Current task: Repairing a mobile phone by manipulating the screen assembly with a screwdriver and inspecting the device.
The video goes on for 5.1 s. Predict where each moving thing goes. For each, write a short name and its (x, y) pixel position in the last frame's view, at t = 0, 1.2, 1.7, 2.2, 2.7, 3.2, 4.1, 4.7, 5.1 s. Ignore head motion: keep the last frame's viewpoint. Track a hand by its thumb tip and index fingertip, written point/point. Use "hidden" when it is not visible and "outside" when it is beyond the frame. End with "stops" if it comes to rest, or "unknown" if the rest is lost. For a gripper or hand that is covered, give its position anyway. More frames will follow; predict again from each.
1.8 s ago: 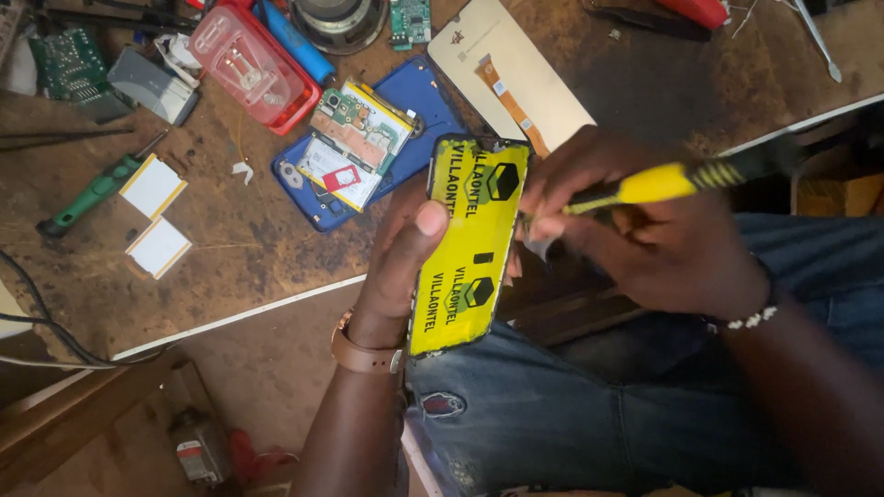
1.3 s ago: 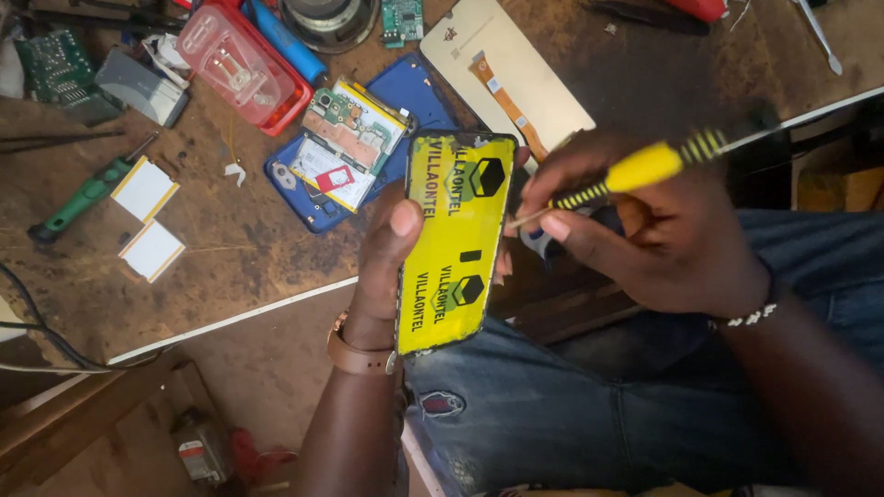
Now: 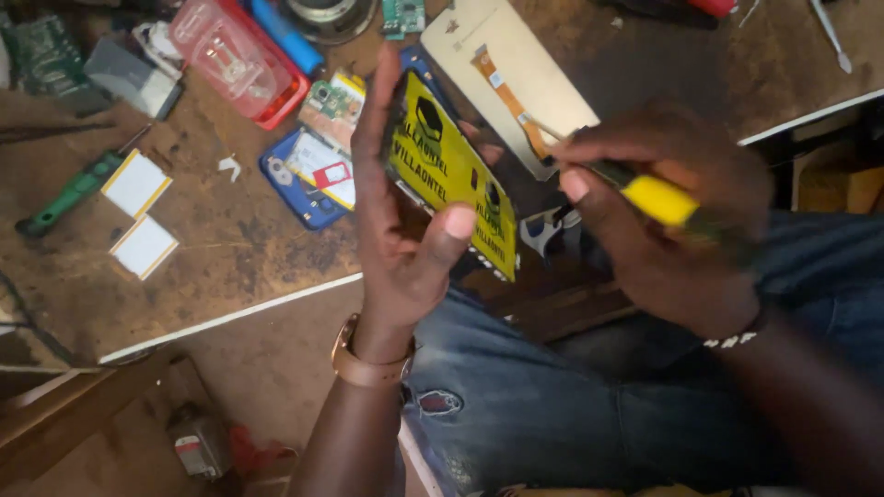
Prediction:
phone frame with yellow VILLAONTEL film: (453, 173) (430, 146) (432, 146) (431, 141) (430, 140) (442, 138) (430, 142) (422, 143) (421, 145)
yellow and black screwdriver: (649, 193) (530, 257) (543, 247) (545, 238) (543, 234) (551, 238) (558, 239) (563, 233) (567, 236)
left hand: (466, 210)/(386, 75) (416, 201)/(436, 96) (419, 189)/(453, 141) (421, 180)/(460, 118) (417, 174)/(460, 120) (434, 197)/(467, 113) (425, 173)/(468, 122) (401, 169)/(446, 126) (402, 179)/(438, 137)
right hand: (564, 166)/(567, 153) (517, 263)/(508, 187) (516, 245)/(518, 217) (527, 233)/(519, 188) (524, 234)/(513, 178) (526, 227)/(517, 170) (525, 223)/(514, 177) (540, 221)/(521, 167) (534, 219)/(516, 167)

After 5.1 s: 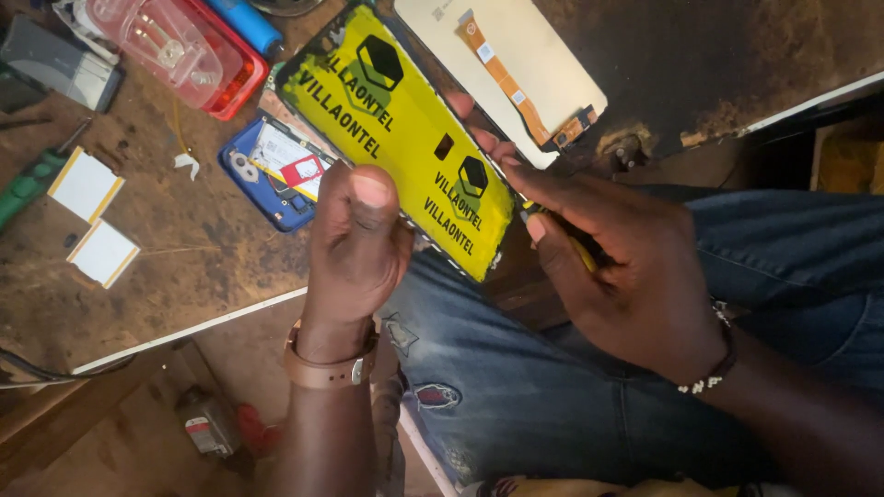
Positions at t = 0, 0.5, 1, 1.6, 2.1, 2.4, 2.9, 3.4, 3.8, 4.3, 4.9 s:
phone frame with yellow VILLAONTEL film: (401, 141) (412, 145) (399, 145) (405, 142) (411, 146) (413, 147) (420, 152) (406, 145) (407, 146) stops
left hand: (378, 183)/(421, 129) (406, 196)/(447, 174) (368, 187)/(428, 90) (388, 196)/(431, 142) (394, 198)/(452, 118) (410, 204)/(444, 174) (412, 205)/(445, 201) (382, 198)/(428, 96) (386, 196)/(429, 96) (383, 200)/(442, 99) (388, 199)/(437, 127)

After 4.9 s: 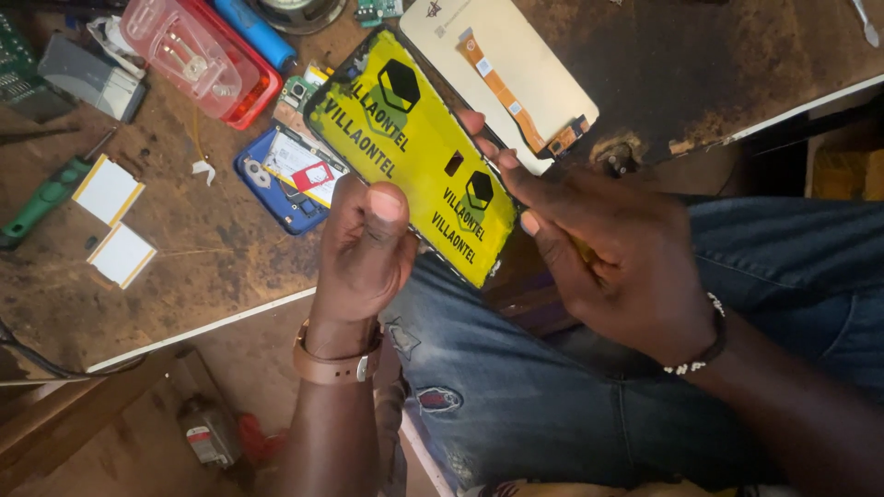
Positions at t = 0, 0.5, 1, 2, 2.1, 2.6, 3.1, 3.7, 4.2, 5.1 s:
phone frame with yellow VILLAONTEL film: (416, 156) (417, 157) (418, 159) (409, 157) (409, 158) (415, 157) (422, 162) (371, 183) (391, 175) (424, 170)
yellow and black screwdriver: (570, 240) (570, 239) (566, 236) (599, 215) (589, 221) (576, 233) (571, 236) (532, 240) (540, 229) (577, 241)
left hand: (393, 200)/(439, 134) (396, 204)/(442, 143) (399, 205)/(444, 137) (370, 195)/(426, 98) (371, 197)/(430, 100) (384, 201)/(428, 105) (401, 212)/(443, 115) (343, 237)/(364, 165) (356, 234)/(401, 141) (394, 213)/(421, 96)
right hand: (531, 219)/(512, 164) (529, 220)/(511, 167) (525, 216)/(512, 158) (563, 199)/(547, 139) (552, 202)/(532, 157) (525, 216)/(515, 165) (524, 219)/(515, 173) (526, 231)/(492, 188) (520, 230)/(499, 182) (530, 224)/(514, 167)

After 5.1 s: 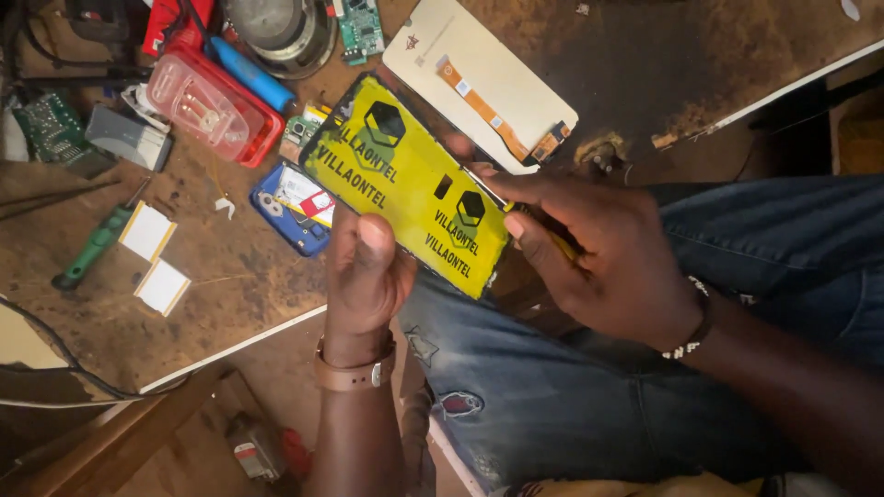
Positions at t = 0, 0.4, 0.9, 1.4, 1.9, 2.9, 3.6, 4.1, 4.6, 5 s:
left hand: (375, 229)/(400, 120) (362, 210)/(405, 126) (363, 211)/(405, 126) (388, 218)/(424, 119) (377, 211)/(416, 119) (391, 212)/(439, 139) (387, 214)/(419, 129) (396, 221)/(435, 141) (397, 222)/(442, 141) (401, 221)/(452, 143)
right hand: (509, 227)/(490, 175) (509, 227)/(487, 176) (515, 223)/(495, 182) (516, 226)/(497, 179) (515, 227)/(497, 182) (513, 227)/(502, 183) (517, 225)/(508, 188) stops

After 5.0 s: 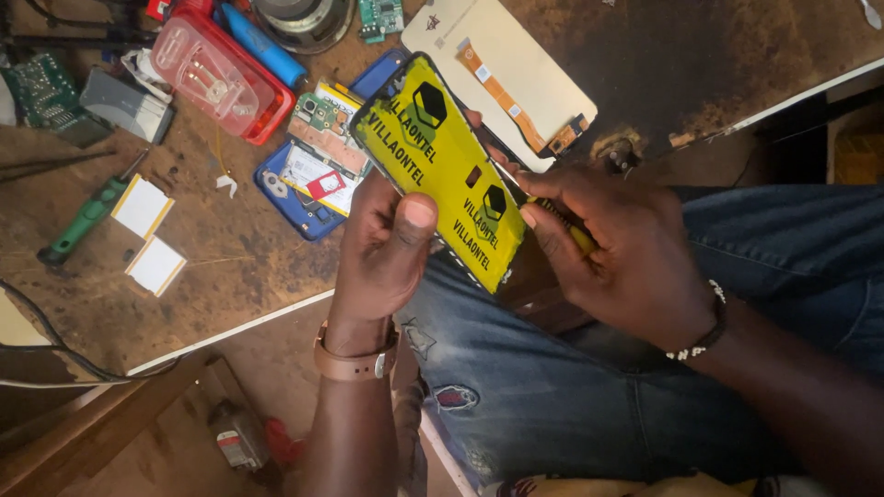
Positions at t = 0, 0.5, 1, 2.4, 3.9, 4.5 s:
yellow and black screwdriver: (575, 233) (573, 233) (588, 237) (576, 236) (596, 239) (603, 250)
left hand: (424, 206)/(472, 131) (426, 208)/(456, 128) (399, 195)/(457, 117) (416, 209)/(466, 130) (399, 205)/(445, 111) (374, 210)/(443, 107)
right hand: (530, 216)/(526, 183) (529, 212)/(523, 185) (542, 212)/(525, 163) (531, 216)/(523, 178) (549, 222)/(524, 160) (556, 228)/(527, 161)

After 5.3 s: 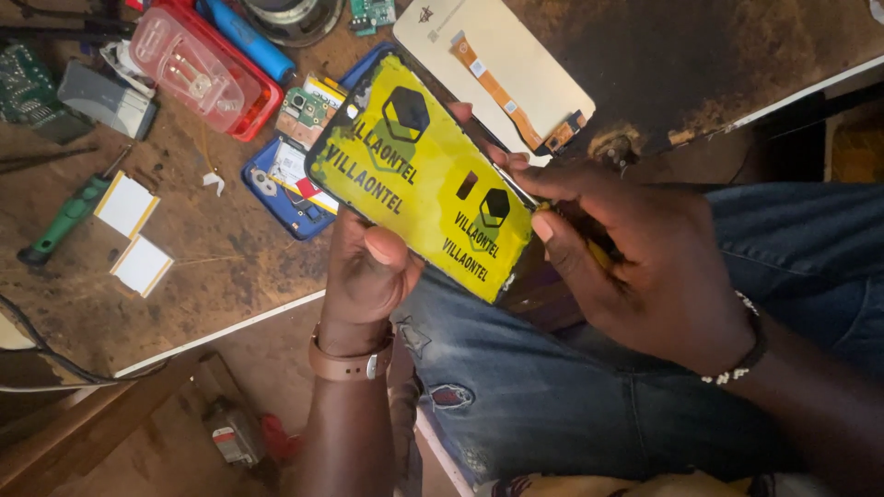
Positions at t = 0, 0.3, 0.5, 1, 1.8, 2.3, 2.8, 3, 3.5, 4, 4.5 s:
left hand: (385, 243)/(413, 130) (380, 244)/(428, 103) (385, 240)/(406, 141) (390, 244)/(405, 153) (395, 242)/(400, 143) (389, 240)/(402, 152) (390, 243)/(401, 150) (391, 243)/(404, 146) (400, 246)/(413, 129) (401, 246)/(417, 140) (378, 235)/(411, 132)

